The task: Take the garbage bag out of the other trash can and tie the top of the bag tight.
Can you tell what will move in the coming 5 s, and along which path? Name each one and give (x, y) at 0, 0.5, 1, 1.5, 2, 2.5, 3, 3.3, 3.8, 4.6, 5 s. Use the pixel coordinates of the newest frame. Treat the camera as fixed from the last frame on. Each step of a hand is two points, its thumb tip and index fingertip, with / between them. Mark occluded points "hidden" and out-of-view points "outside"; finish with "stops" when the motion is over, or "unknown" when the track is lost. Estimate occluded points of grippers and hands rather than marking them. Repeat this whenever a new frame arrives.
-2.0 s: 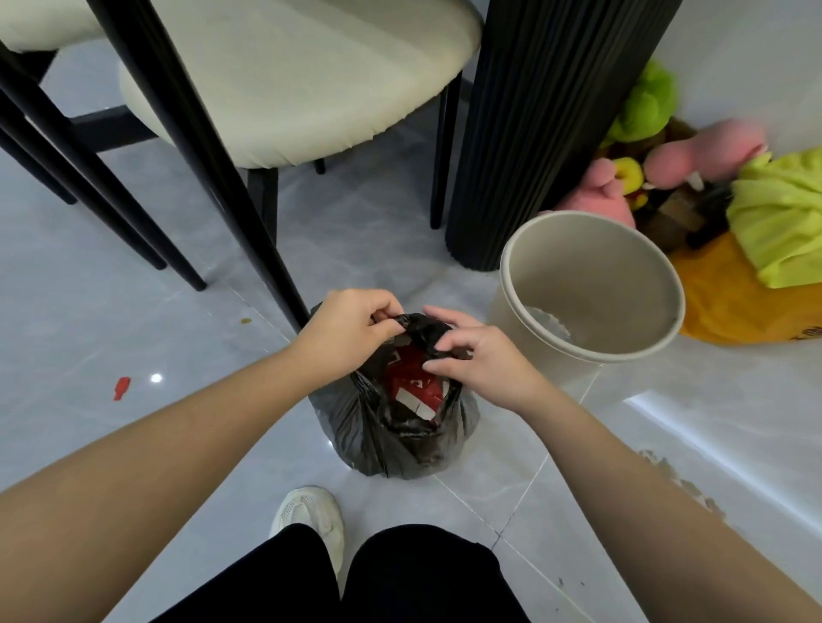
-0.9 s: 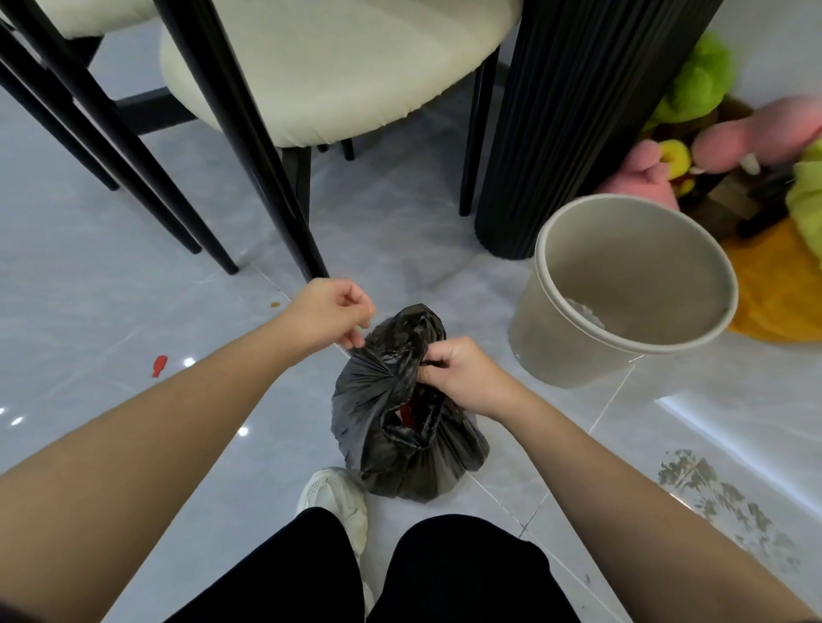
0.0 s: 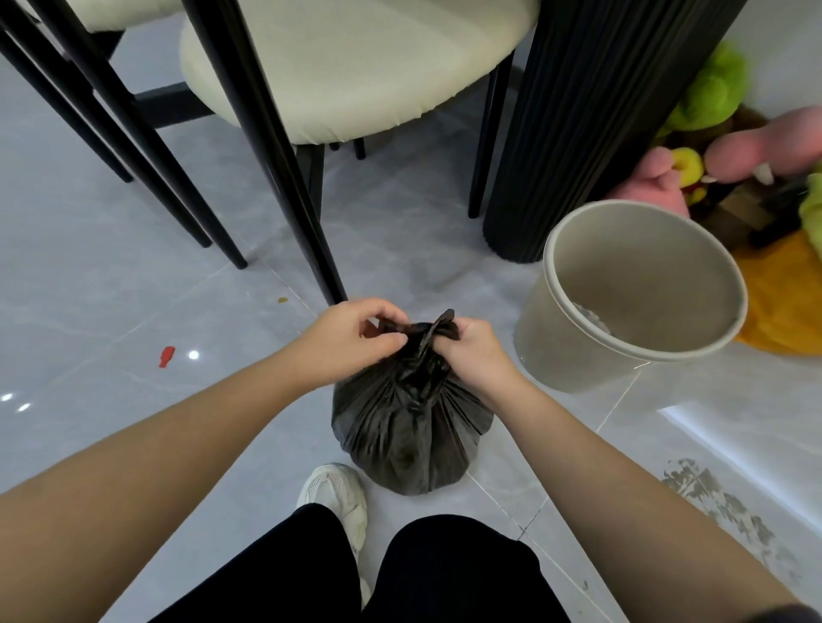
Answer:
black garbage bag: (411, 411) (416, 399) (409, 405) (419, 398) (436, 396) (454, 400) (415, 383) (433, 401) (441, 406) (438, 401) (441, 397)
left hand: (405, 339)/(407, 328) (391, 370)/(395, 371) (395, 333)/(407, 331) (384, 360)/(413, 330) (433, 342)/(436, 333) (470, 344)/(478, 333) (426, 309)/(424, 308) (421, 313)/(426, 326) (446, 312)/(450, 326) (434, 310)/(447, 313) (424, 317)/(442, 320)
right hand: (425, 342)/(414, 337) (431, 334)/(422, 332) (409, 366)/(413, 359) (432, 352)/(418, 349) (427, 323)/(405, 320) (437, 312)/(414, 312) (448, 342)/(461, 343) (443, 366)/(470, 358) (448, 365)/(447, 344) (440, 367)/(471, 350) (444, 366)/(474, 357)

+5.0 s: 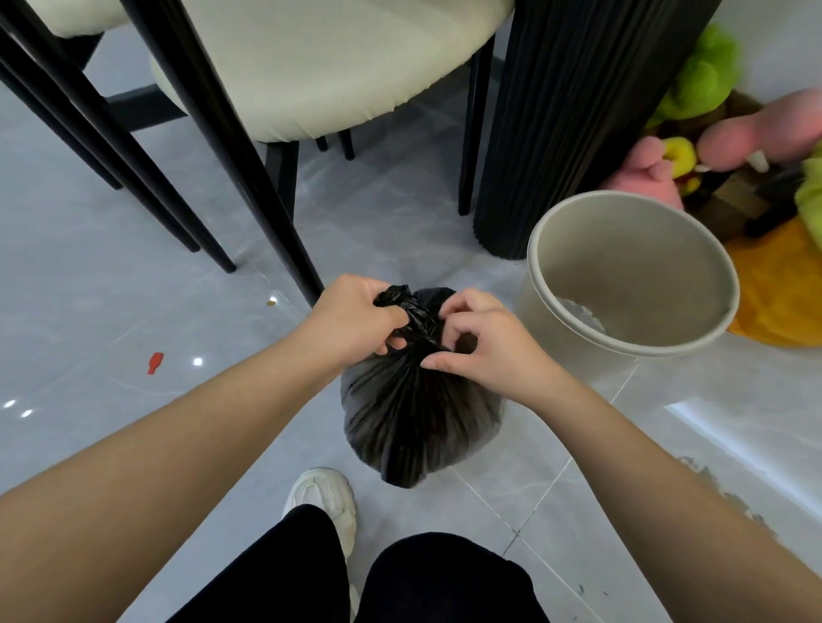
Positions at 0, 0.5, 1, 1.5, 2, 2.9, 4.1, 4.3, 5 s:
black garbage bag: (416, 398) (406, 394) (417, 405) (409, 409) (395, 425) (422, 404) (417, 390) (413, 353) (388, 374)
left hand: (398, 316)/(413, 319) (390, 309)/(405, 313) (398, 316)/(409, 323) (364, 295)/(376, 297) (364, 303)/(376, 306) (386, 348)/(397, 346) (404, 372)/(414, 383) (404, 371)/(417, 384) (413, 375)/(395, 380)
right hand: (421, 366)/(451, 356) (422, 365)/(449, 347) (403, 362)/(396, 335) (406, 345)/(420, 360) (393, 364)/(409, 380) (410, 396)/(426, 405) (447, 339)/(446, 342) (440, 336)/(428, 343) (412, 346)/(407, 371)

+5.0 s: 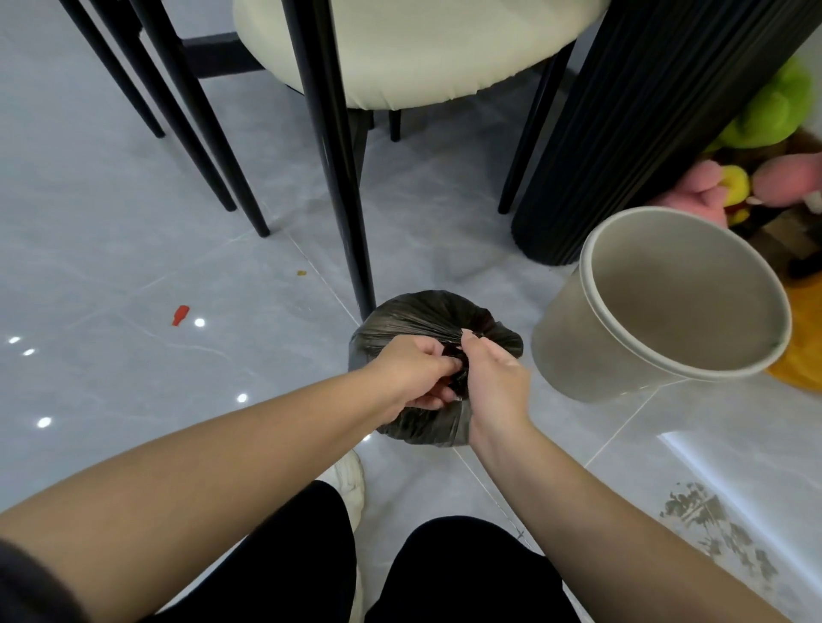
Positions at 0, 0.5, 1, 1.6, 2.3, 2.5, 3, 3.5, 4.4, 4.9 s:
black garbage bag: (434, 357) (439, 360) (447, 379) (444, 396) (435, 411) (452, 411) (440, 423) (431, 433) (451, 415) (455, 415)
left hand: (458, 362)/(443, 364) (444, 316)/(431, 319) (441, 323)/(439, 317) (447, 332)/(444, 329) (453, 323)/(465, 318) (466, 346)/(474, 338) (464, 360)/(463, 363) (451, 367)/(452, 371) (444, 396)/(447, 392) (458, 388)/(468, 387)
right hand: (461, 333)/(452, 357) (462, 320)/(447, 315) (464, 325)/(451, 322) (467, 344)/(461, 339) (456, 361)/(461, 363) (455, 373)/(453, 367) (457, 390)/(453, 377) (454, 382)/(459, 373) (464, 402)/(455, 391) (475, 401)/(471, 394)

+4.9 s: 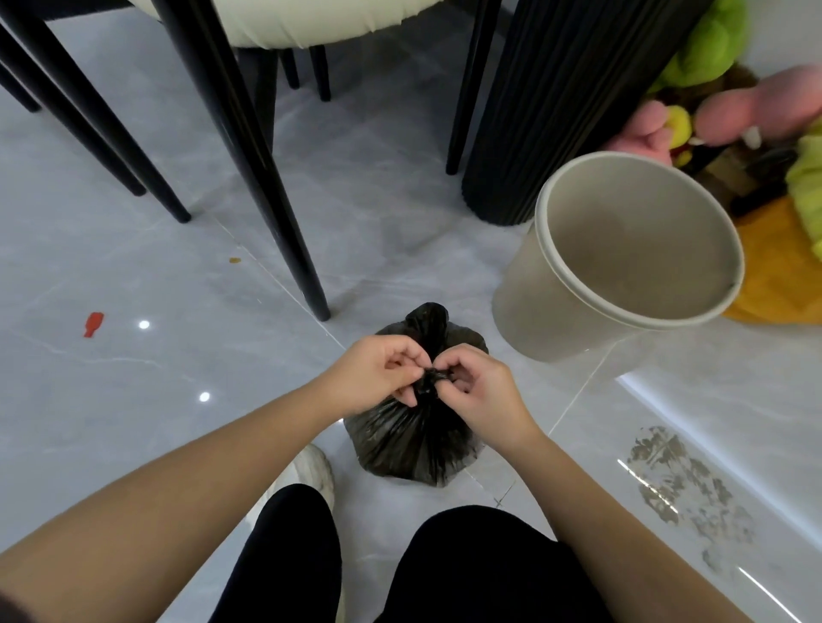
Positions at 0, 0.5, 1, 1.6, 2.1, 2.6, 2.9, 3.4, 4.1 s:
black garbage bag: (419, 401) (433, 395) (434, 394) (447, 392) (449, 408) (450, 410) stops
left hand: (419, 371)/(429, 369) (454, 365)/(454, 361) (454, 357)/(460, 357) (466, 361)/(472, 357) (458, 359)/(458, 360) (454, 360)/(459, 359) (455, 368)/(461, 366) (461, 380)/(466, 371) (457, 381)/(459, 376)
right hand: (438, 382)/(433, 376) (469, 376)/(466, 369) (470, 373)/(471, 364) (486, 366)/(481, 354) (479, 369)/(470, 361) (475, 370)/(472, 372) (475, 372)/(476, 375) (478, 375)/(468, 366) (475, 381)/(471, 383)

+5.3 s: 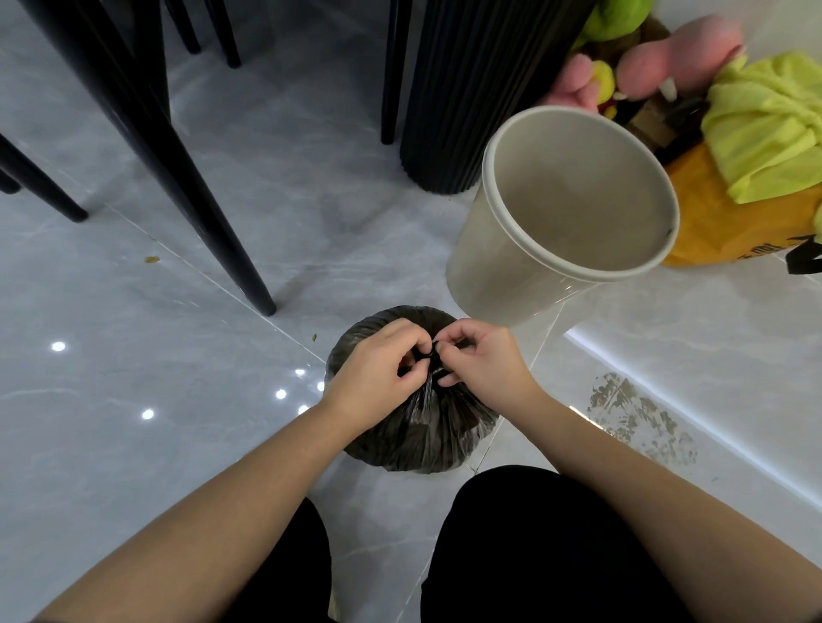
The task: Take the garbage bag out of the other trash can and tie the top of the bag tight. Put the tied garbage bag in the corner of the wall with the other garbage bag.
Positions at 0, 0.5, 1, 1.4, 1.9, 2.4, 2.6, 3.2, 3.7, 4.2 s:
black garbage bag: (416, 392) (421, 392) (425, 402) (406, 396) (365, 384) (361, 371) (357, 367) (213, 352) hidden hidden
left hand: (422, 361)/(425, 355) (435, 357)/(430, 354) (433, 366)/(436, 359) (410, 363)/(414, 358) (368, 340)/(372, 334) (357, 331)/(361, 326) (350, 331)/(354, 327) (125, 233)/(167, 230) unknown
right hand: (439, 346)/(434, 347) (447, 343)/(442, 345) (448, 346)/(443, 345) (450, 356)/(427, 333) (382, 358)/(372, 322) (358, 350)/(360, 331) (361, 347)/(356, 327) (201, 280)/(208, 256) unknown

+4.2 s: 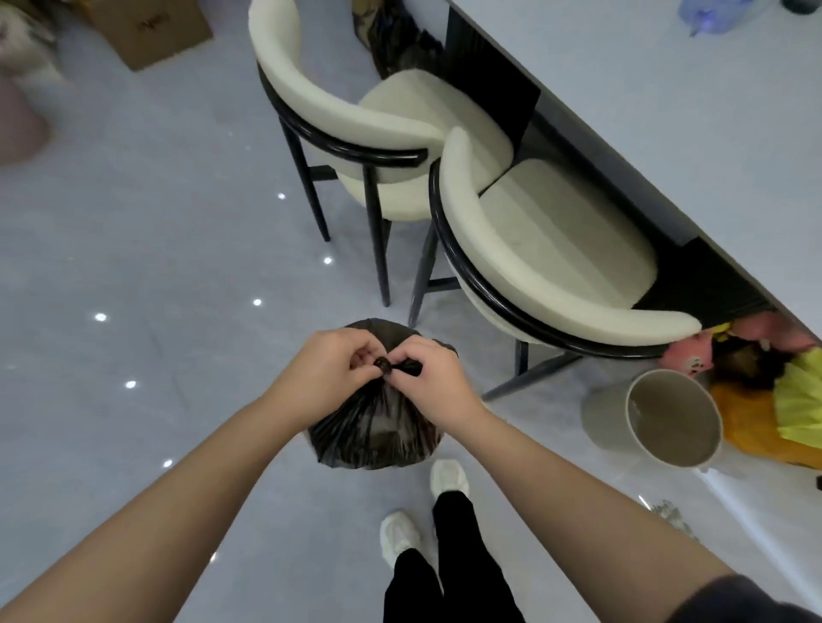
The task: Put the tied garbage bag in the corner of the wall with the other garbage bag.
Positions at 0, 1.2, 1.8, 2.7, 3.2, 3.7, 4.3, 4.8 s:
black garbage bag: (379, 401) (181, 116) outside outside outside (362, 32) (369, 54) (370, 65)
left hand: (378, 372)/(384, 369) (167, 93)/(176, 97) outside outside outside (359, 24)/(364, 31) (367, 47)/(372, 51) (363, 65)/(358, 53)
right hand: (384, 374)/(382, 366) (190, 104)/(190, 90) outside outside outside (364, 32)/(366, 35) (374, 55)/(376, 58) (377, 64)/(396, 76)

